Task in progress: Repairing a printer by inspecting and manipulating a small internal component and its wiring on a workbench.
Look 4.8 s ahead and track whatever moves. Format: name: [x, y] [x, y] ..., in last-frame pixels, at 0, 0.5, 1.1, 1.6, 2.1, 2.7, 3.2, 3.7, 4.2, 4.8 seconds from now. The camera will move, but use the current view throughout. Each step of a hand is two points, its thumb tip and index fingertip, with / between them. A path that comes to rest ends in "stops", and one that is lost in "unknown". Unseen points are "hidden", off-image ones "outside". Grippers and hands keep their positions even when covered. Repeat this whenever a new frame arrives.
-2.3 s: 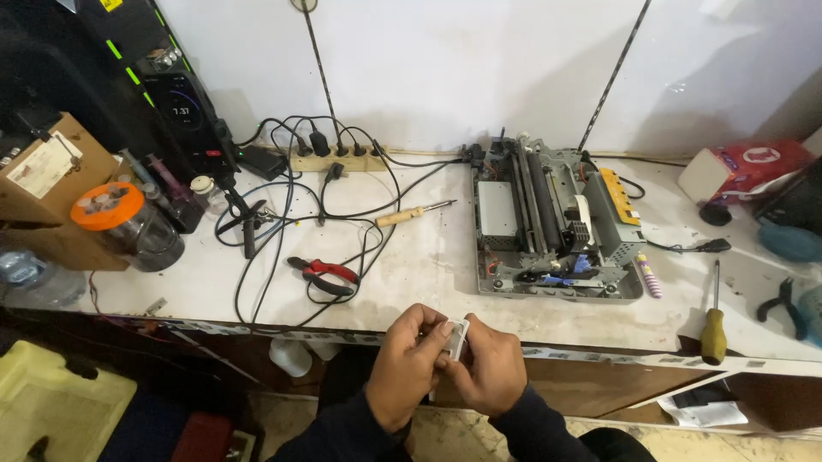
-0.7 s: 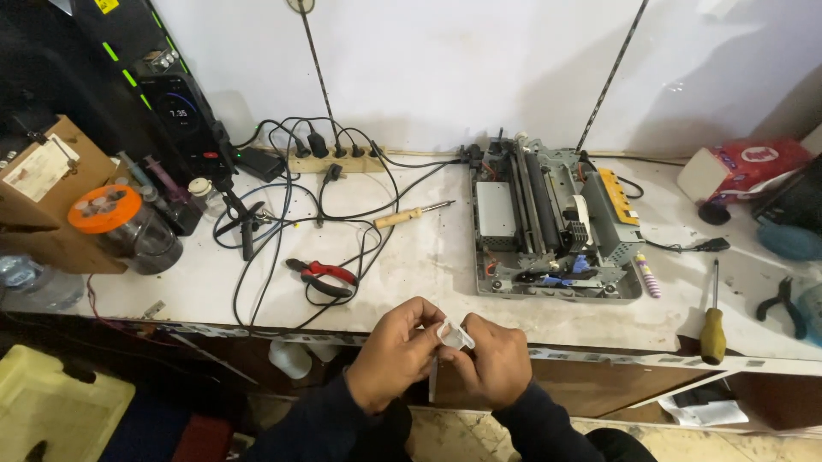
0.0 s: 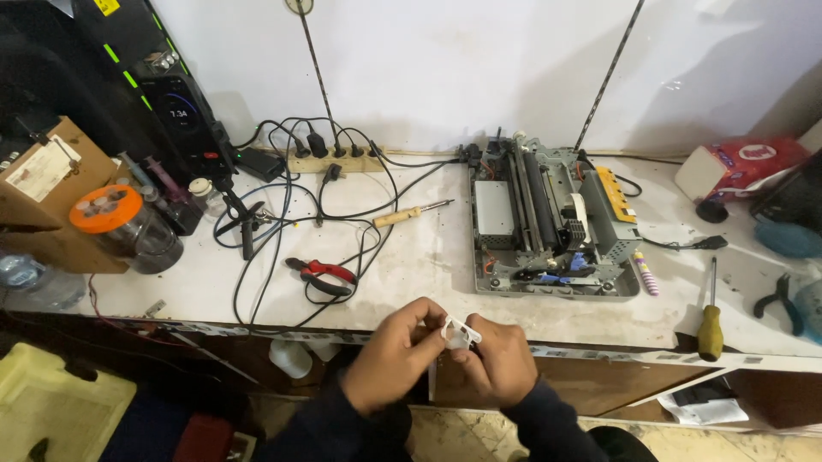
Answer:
left hand: [452, 330]/[449, 333] [452, 332]/[443, 341] [447, 322]/[446, 334] [449, 326]/[448, 339] [463, 342]/[453, 351] [459, 339]/[447, 348] [458, 329]/[452, 338] [453, 323]/[445, 338] stops

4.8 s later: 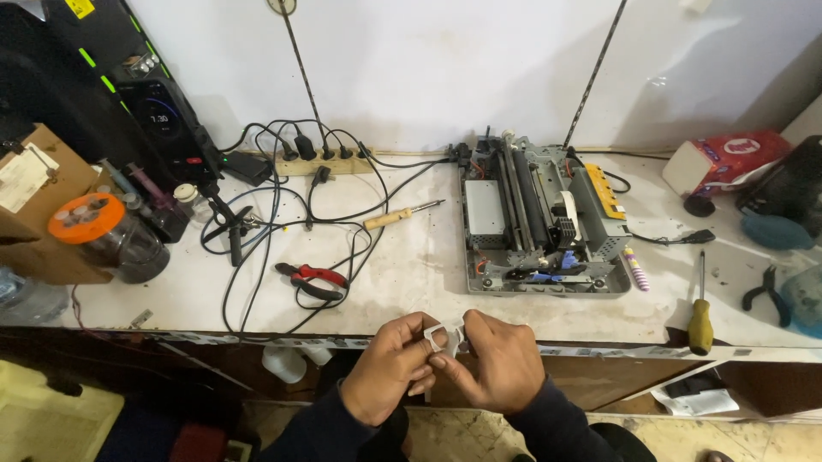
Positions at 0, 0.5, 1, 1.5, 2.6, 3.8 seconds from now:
small white plastic printer part: [444, 339] [452, 338] [451, 331] [451, 334] [411, 328] [436, 339]
left hand: [445, 334]/[438, 344] [450, 333]/[445, 345] [447, 326]/[443, 338] [445, 329]/[441, 339] [409, 330]/[412, 328] [434, 348]/[428, 329]
right hand: [437, 354]/[475, 348] [443, 358]/[468, 344] [448, 344]/[473, 347] [447, 348]/[477, 352] [476, 425]/[502, 448] [452, 337]/[450, 344]

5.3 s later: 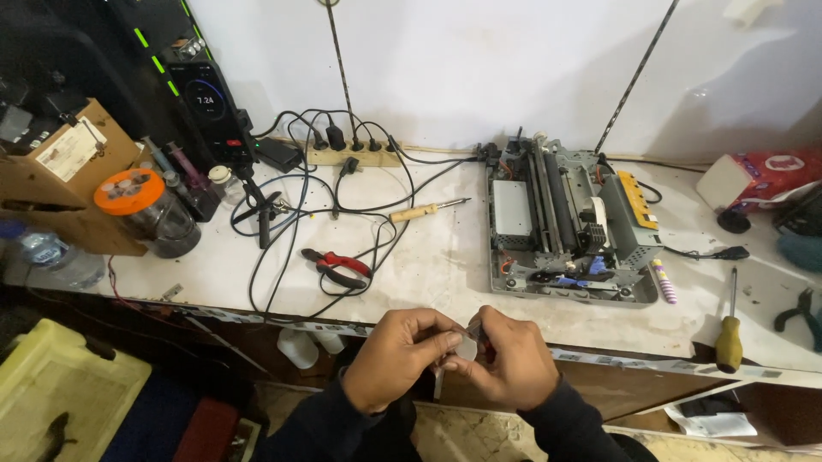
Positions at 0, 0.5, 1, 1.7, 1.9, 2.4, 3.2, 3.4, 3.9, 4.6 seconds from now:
small white plastic printer part: [465, 346] [467, 348] [468, 347] [466, 340] [467, 339] [466, 336] [458, 313] [459, 313] [438, 302] hidden
left hand: [460, 337]/[463, 343] [464, 336]/[462, 349] [463, 335]/[461, 349] [454, 328]/[457, 341] [457, 326]/[457, 340] [455, 322]/[456, 337] [451, 304]/[450, 315] [453, 305]/[449, 316] [441, 298]/[440, 298] [418, 291]/[424, 282]
right hand: [444, 363]/[482, 345] [448, 359]/[479, 348] [450, 359]/[479, 349] [453, 349]/[473, 349] [454, 349]/[475, 351] [451, 343]/[468, 354] [445, 320]/[444, 334] [446, 319]/[448, 330] [440, 305]/[445, 331] [497, 292]/[477, 312]

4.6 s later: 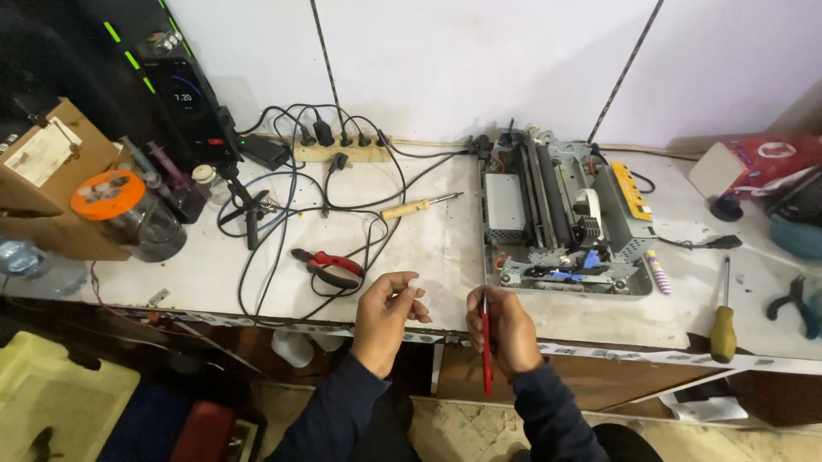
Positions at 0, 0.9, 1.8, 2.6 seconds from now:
red utility knife: [487, 344] [493, 453] [493, 458] [519, 433]
left hand: [413, 289]/[418, 279] [429, 266]/[421, 257] [373, 297]/[366, 293] [487, 334]/[493, 323]
right hand: [492, 289]/[473, 309] [492, 437]/[484, 442] [501, 410]/[484, 431] [527, 374]/[516, 354]

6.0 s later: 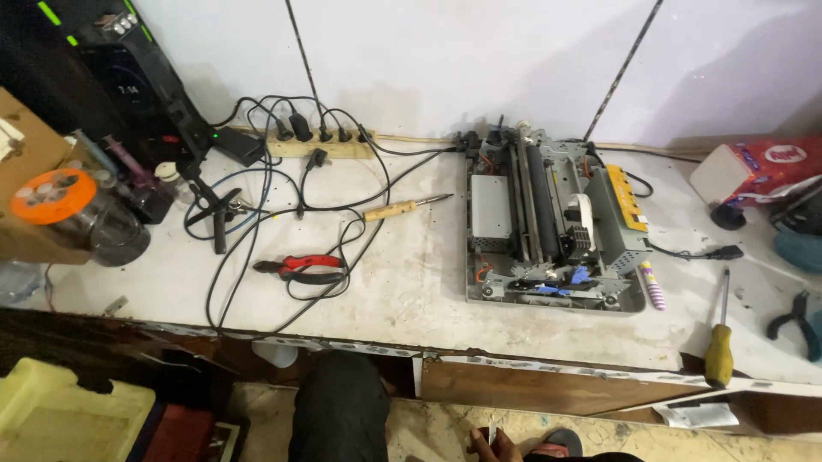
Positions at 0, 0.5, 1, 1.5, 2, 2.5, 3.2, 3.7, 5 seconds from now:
small white plastic printer part: [485, 435] [483, 379] [488, 300] [470, 300] [485, 331] [486, 338] [488, 334] [489, 332] [480, 336]
red utility knife: [492, 449] [488, 445] [487, 366] [500, 342] [504, 342] [497, 339] hidden hidden hidden
right hand: [474, 428]/[474, 438] [495, 383]/[484, 391] [497, 308]/[492, 312] [531, 302]/[499, 316] [468, 344]/[500, 352] [471, 345]/[495, 354] [477, 341]/[500, 342] [475, 343]/[504, 339] [464, 350]/[490, 344]

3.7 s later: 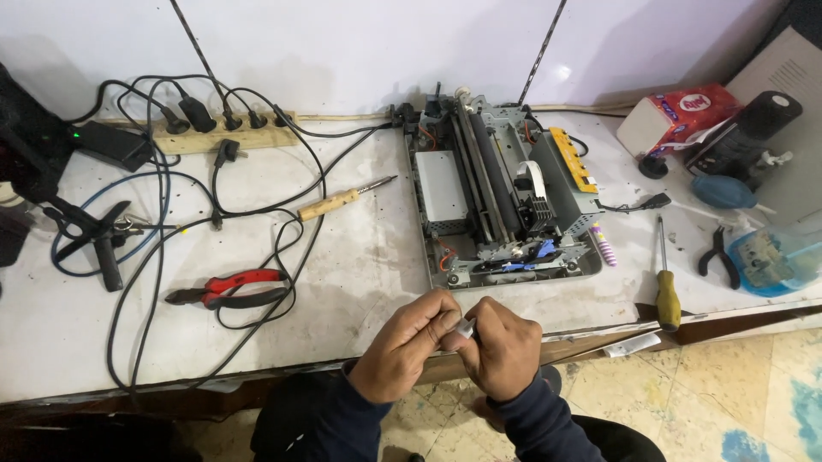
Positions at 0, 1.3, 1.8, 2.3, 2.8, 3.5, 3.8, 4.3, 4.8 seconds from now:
small white plastic printer part: [464, 329] [452, 333] [450, 322] [456, 324] [435, 296] [453, 307] stops
left hand: [457, 313]/[454, 337] [442, 333]/[448, 335] [446, 321]/[445, 326] [448, 318]/[450, 321] [435, 297]/[442, 292] [441, 308]/[449, 315] [443, 312]/[446, 320] [446, 313]/[445, 320] [444, 303]/[444, 311]
right hand: [451, 343]/[476, 330] [438, 352]/[463, 337] [438, 341]/[465, 325] [437, 342]/[475, 328] [493, 293]/[478, 319] [432, 332]/[466, 319] [433, 333]/[460, 317] [437, 335]/[467, 319] [434, 328]/[467, 318]

